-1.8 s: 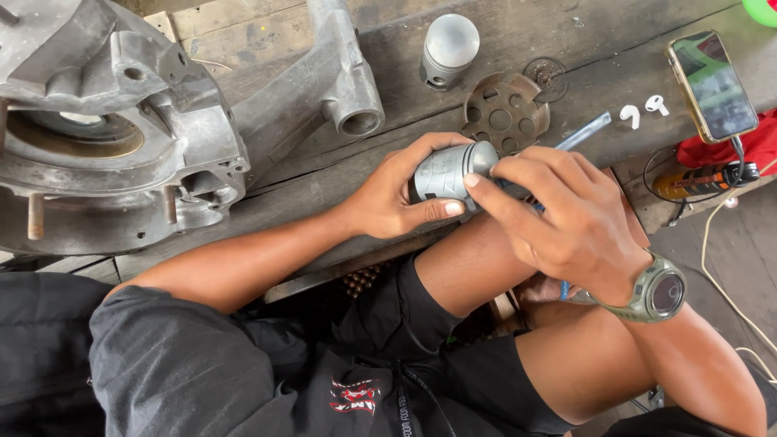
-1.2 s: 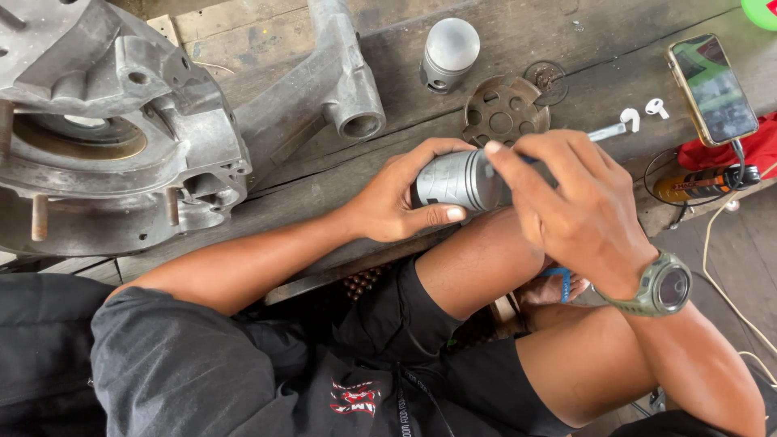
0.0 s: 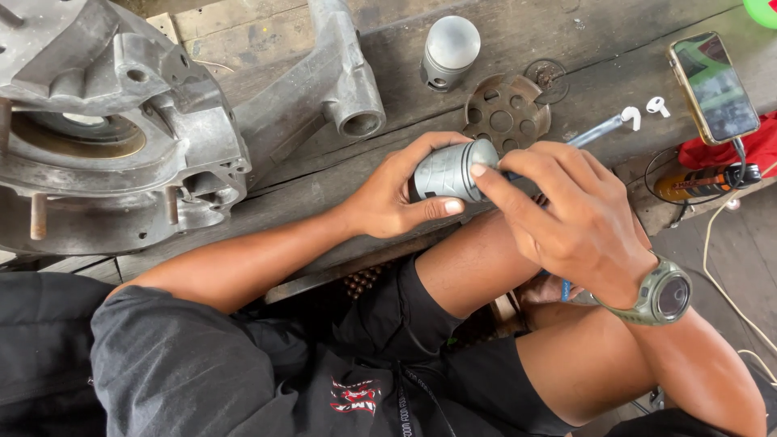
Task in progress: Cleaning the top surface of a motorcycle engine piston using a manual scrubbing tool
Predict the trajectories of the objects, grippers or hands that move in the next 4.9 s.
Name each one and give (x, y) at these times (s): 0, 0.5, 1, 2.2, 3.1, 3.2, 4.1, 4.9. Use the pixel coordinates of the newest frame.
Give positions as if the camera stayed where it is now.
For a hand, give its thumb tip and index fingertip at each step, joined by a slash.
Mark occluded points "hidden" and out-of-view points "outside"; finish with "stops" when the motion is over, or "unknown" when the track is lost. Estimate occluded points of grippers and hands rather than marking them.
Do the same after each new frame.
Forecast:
blue hacksaw blade scraper: (575, 142) (588, 132) (584, 136) (570, 142) (591, 131) (585, 137) (575, 138) (587, 130)
right hand: (516, 173)/(483, 166) (516, 160)/(489, 150) (517, 163)/(484, 152) (505, 171)/(481, 166) (524, 153)/(491, 142) (514, 162)/(486, 153) (510, 168)/(479, 160) (517, 160)/(484, 149)

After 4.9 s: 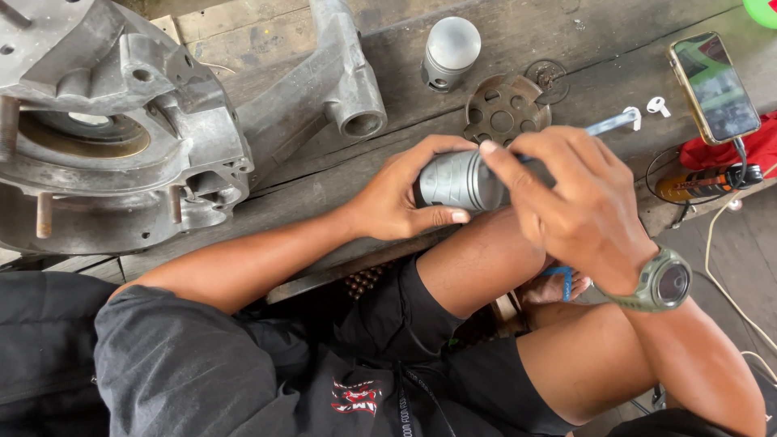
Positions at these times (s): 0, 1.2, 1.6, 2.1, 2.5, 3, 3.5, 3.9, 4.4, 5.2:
blue hacksaw blade scraper: (588, 131) (589, 132) (587, 136) (570, 148) (567, 151) (585, 139) (583, 143) (575, 147) stops
right hand: (518, 160)/(485, 150) (524, 159)/(487, 147) (519, 165)/(484, 152) (503, 181)/(471, 171) (501, 184)/(470, 176) (511, 167)/(478, 155) (508, 170)/(475, 159) (501, 177)/(473, 166) (503, 184)/(468, 173) (510, 180)/(471, 168)

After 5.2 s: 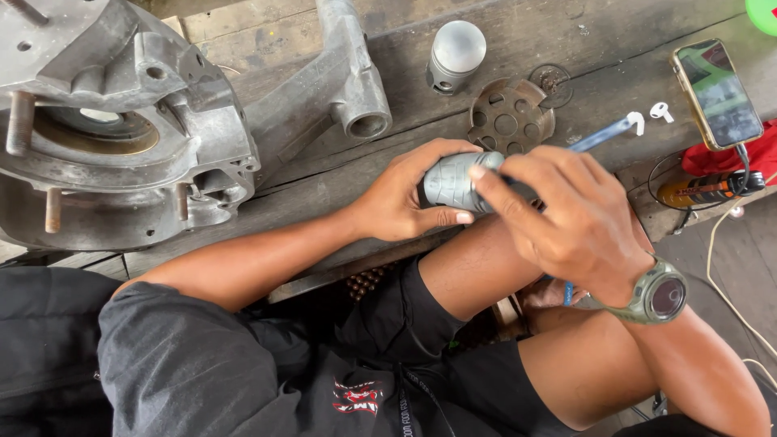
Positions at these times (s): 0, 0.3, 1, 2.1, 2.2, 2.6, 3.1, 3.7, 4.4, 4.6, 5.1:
right hand: (513, 182)/(475, 170) (500, 190)/(471, 179) (501, 186)/(468, 176) (505, 184)/(470, 174) (511, 178)/(473, 167) (505, 174)/(474, 162) (512, 171)/(477, 160) (506, 172)/(476, 162) (506, 182)/(474, 170) (512, 169)/(482, 157) (504, 185)/(472, 175)

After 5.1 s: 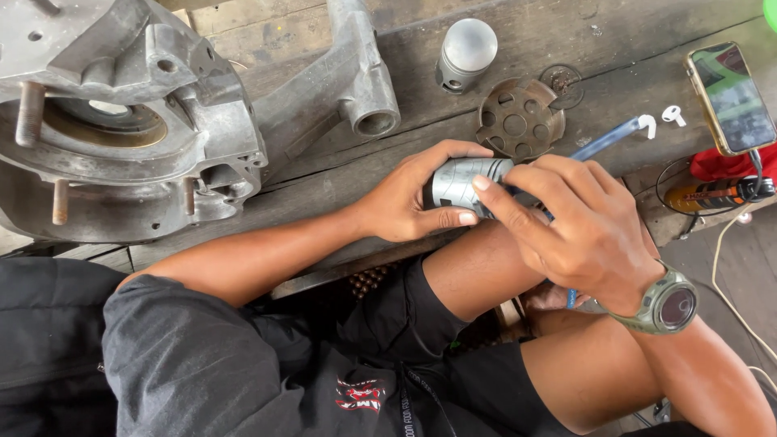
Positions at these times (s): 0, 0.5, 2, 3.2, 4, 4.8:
silver engine piston: (470, 186) (472, 190) (468, 184) (466, 177) (467, 165) (474, 169)
blue hacksaw blade scraper: (580, 155) (602, 139) (598, 140) (589, 151) (590, 149) (597, 149)
left hand: (476, 220)/(488, 154) (474, 220)/(487, 154) (466, 199)/(482, 153) (463, 181)/(478, 152) (468, 191)/(469, 142) (473, 209)/(483, 131)
right hand: (515, 187)/(482, 176) (525, 164)/(497, 151) (508, 171)/(492, 160) (507, 182)/(486, 169) (511, 179)/(486, 172) (519, 174)/(498, 167)

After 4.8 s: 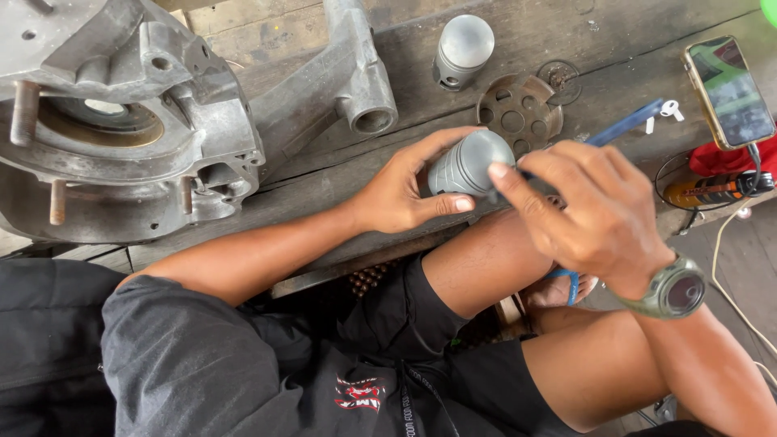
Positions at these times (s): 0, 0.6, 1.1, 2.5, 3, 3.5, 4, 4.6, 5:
silver engine piston: (470, 165) (468, 157) (470, 163) (468, 162) (466, 161) (465, 159) (463, 168) (467, 176) (467, 181)
blue hacksaw blade scraper: (592, 143) (605, 135) (585, 146) (580, 139) (581, 136) (590, 126) (584, 133) stops
right hand: (515, 169)/(494, 162) (527, 159)/(499, 150) (514, 167)/(487, 155) (514, 168)/(499, 170) (517, 167)/(499, 166) (527, 154)/(511, 153) (525, 162)/(506, 162) (521, 161)/(500, 160) (516, 162)/(502, 160)

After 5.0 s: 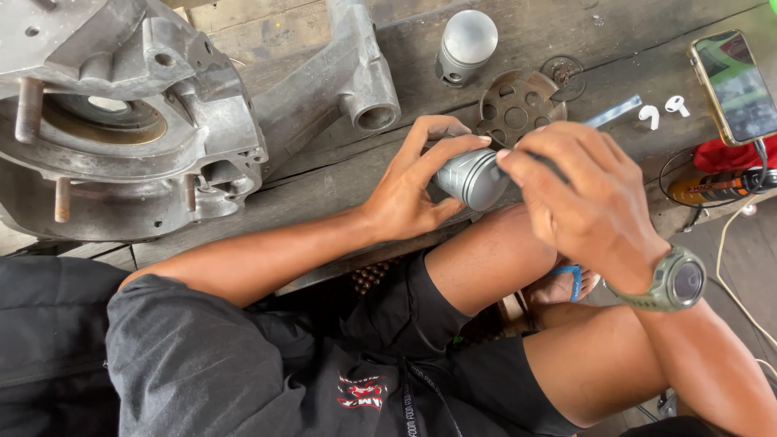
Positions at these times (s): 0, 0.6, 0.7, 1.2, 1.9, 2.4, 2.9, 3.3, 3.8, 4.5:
blue hacksaw blade scraper: (586, 125) (593, 118) (585, 124) (561, 136) (566, 136) (568, 131) (589, 116) (583, 121) (567, 135) (582, 125)
left hand: (466, 189)/(482, 138) (455, 195)/(487, 149) (454, 195)/(488, 151) (460, 195)/(490, 156) (468, 194)/(490, 154) stops
right hand: (520, 158)/(507, 156) (528, 157)/(511, 155) (522, 163)/(505, 161) (508, 180)/(487, 177) (507, 182)/(488, 179) (507, 181)/(493, 176) (519, 160)/(503, 160) (515, 165)/(500, 163) (505, 182)/(488, 178) (515, 169)/(498, 168)

